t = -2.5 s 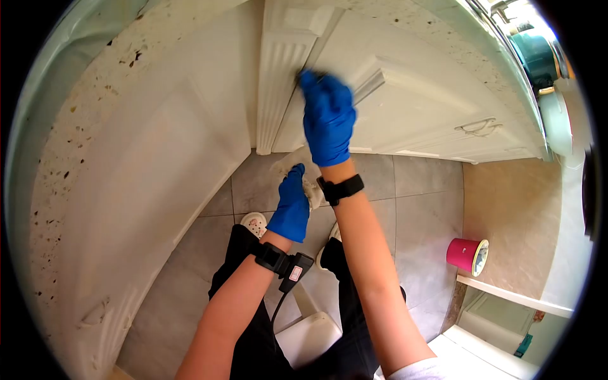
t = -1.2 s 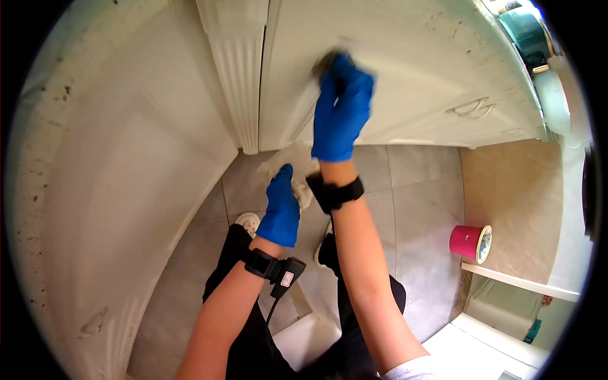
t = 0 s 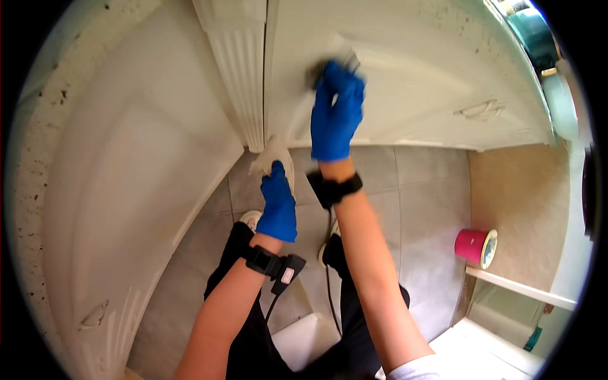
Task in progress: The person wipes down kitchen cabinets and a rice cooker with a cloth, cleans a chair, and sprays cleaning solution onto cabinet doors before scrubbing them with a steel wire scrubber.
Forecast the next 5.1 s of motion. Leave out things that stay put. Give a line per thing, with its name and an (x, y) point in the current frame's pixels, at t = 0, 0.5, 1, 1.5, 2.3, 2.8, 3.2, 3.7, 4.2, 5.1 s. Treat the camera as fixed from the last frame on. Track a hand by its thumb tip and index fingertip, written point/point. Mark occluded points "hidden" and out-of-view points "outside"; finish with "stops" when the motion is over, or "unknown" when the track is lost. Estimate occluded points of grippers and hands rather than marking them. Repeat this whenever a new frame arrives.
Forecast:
steel wire scrubber: (326, 71) (312, 107) (328, 105) (300, 92) (330, 135) (339, 117) (340, 104) (349, 106) (345, 90) (318, 117)
frayed beige cloth: (274, 163) (260, 176) (272, 186) (263, 181) (271, 188) (281, 184) (270, 180) (273, 181) (271, 180) (277, 184)
left hand: (274, 156)/(272, 167) (256, 173)/(261, 181) (272, 189)/(275, 187) (261, 182)/(269, 179) (263, 179)/(272, 179) (273, 178)/(280, 177) (259, 171)/(264, 170) (261, 173)/(267, 170) (260, 171)/(270, 168) (265, 177)/(275, 176)
right hand: (321, 86)/(325, 68) (320, 109)/(317, 91) (324, 111)/(327, 98) (303, 107)/(291, 92) (330, 133)/(333, 123) (341, 115)/(349, 113) (343, 111)/(345, 108) (350, 110)/(357, 108) (356, 100)/(347, 85) (327, 128)/(321, 116)

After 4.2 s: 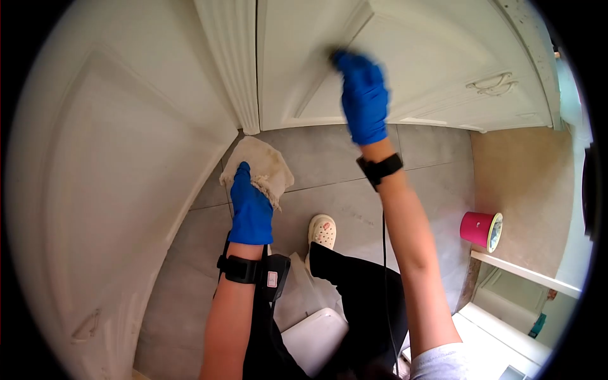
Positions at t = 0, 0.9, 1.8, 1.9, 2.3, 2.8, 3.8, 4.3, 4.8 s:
steel wire scrubber: (337, 56) (308, 93) (383, 65) (386, 96) (414, 79) (409, 62) (419, 78) (448, 55) (410, 45)
frayed beige cloth: (257, 168) (265, 173) (285, 167) (296, 158) (297, 145) (274, 146) (285, 153) (284, 156) (309, 159)
left hand: (243, 159)/(256, 155) (250, 166)/(262, 163) (280, 157)/(273, 155) (294, 152)/(283, 149) (297, 138)/(288, 133) (280, 151)/(281, 147) (283, 144)/(282, 139) (303, 168)/(290, 154) (305, 175)/(302, 167)
right hand: (352, 68)/(339, 49) (319, 105)/(311, 91) (381, 79)/(393, 73) (377, 95)/(384, 92) (404, 82)/(414, 78) (404, 67)/(406, 63) (408, 72)/(418, 69) (433, 60)/(445, 57) (400, 56)/(406, 50)

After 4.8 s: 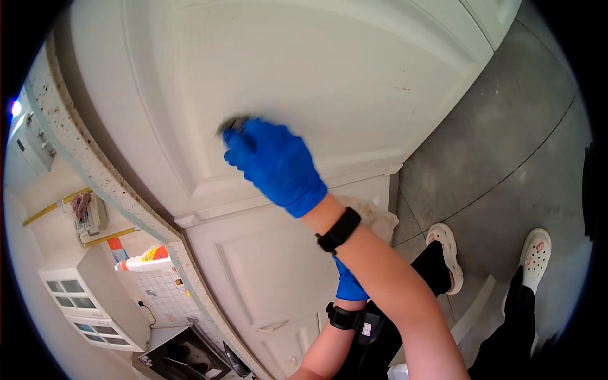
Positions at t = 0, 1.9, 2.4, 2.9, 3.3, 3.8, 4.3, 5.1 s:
steel wire scrubber: (235, 129) (255, 114) (354, 70) (422, 107) (413, 97) (423, 99) (421, 58) (407, 58)
frayed beige cloth: (372, 219) (374, 231) (354, 229) (365, 233) (369, 236) (355, 233) (364, 234) (362, 234)
left hand: (352, 246)/(368, 230) (346, 251)/(360, 238) (342, 230)/(354, 221) (346, 231)/(359, 221) (348, 236)/(362, 229) (336, 234)/(350, 224) stops
right hand: (257, 130)/(250, 120) (279, 121)/(274, 113) (351, 96)/(354, 89) (417, 101)/(418, 91) (413, 101)/(413, 91) (416, 96)/(420, 86) (417, 57)/(421, 42) (408, 58)/(418, 42)

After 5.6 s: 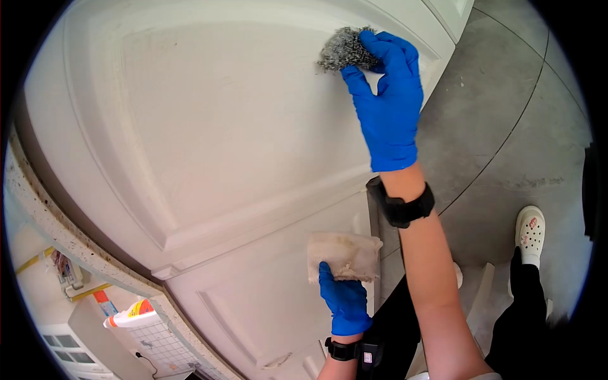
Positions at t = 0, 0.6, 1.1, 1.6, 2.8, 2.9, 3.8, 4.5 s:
steel wire scrubber: (346, 50) (271, 48) (180, 25) (240, 51) (329, 143) (359, 141) (252, 152) (361, 124)
frayed beige cloth: (343, 256) (340, 266) (321, 269) (322, 265) (313, 275) (320, 275) stops
left hand: (322, 263)/(331, 250) (320, 272)/(332, 257) (333, 272)/(339, 257) (322, 276)/(331, 262) (302, 286)/(304, 273) (307, 284)/(309, 272) (309, 283)/(313, 270) (310, 281)/(313, 267)
right hand: (347, 60)/(363, 30) (314, 63)/(307, 37) (216, 46)/(215, 13) (255, 68)/(248, 52) (329, 151)/(328, 142) (347, 142)/(352, 135) (281, 146)/(278, 133) (349, 131)/(352, 123)

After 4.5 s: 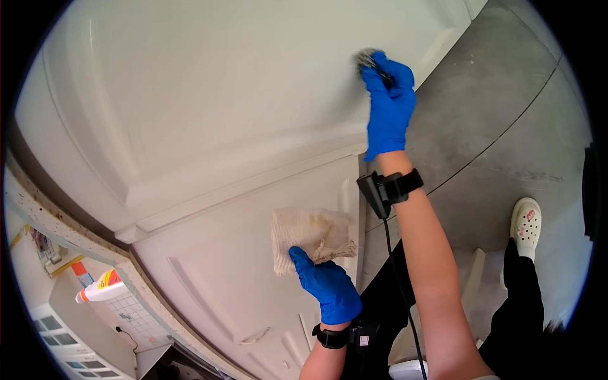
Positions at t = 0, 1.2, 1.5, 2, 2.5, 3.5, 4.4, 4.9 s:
steel wire scrubber: (371, 65) (310, 147) (278, 151) (310, 156) (276, 154) (355, 131) (329, 128) (338, 129)
frayed beige cloth: (311, 238) (287, 260) (287, 258) (292, 260) (290, 257) (303, 249) stops
left hand: (295, 249)/(298, 232) (274, 266)/(279, 252) (273, 265)/(279, 253) (272, 269)/(279, 256) (275, 265)/(279, 255) (287, 258)/(291, 247) (291, 258)/(294, 248) (297, 257)/(301, 248)
right hand: (356, 71)/(361, 62) (304, 154)/(301, 146) (281, 160)/(276, 153) (306, 160)/(303, 155) (290, 160)/(285, 154) (341, 129)/(345, 124) (333, 130)/(337, 127) (340, 126)/(345, 125)

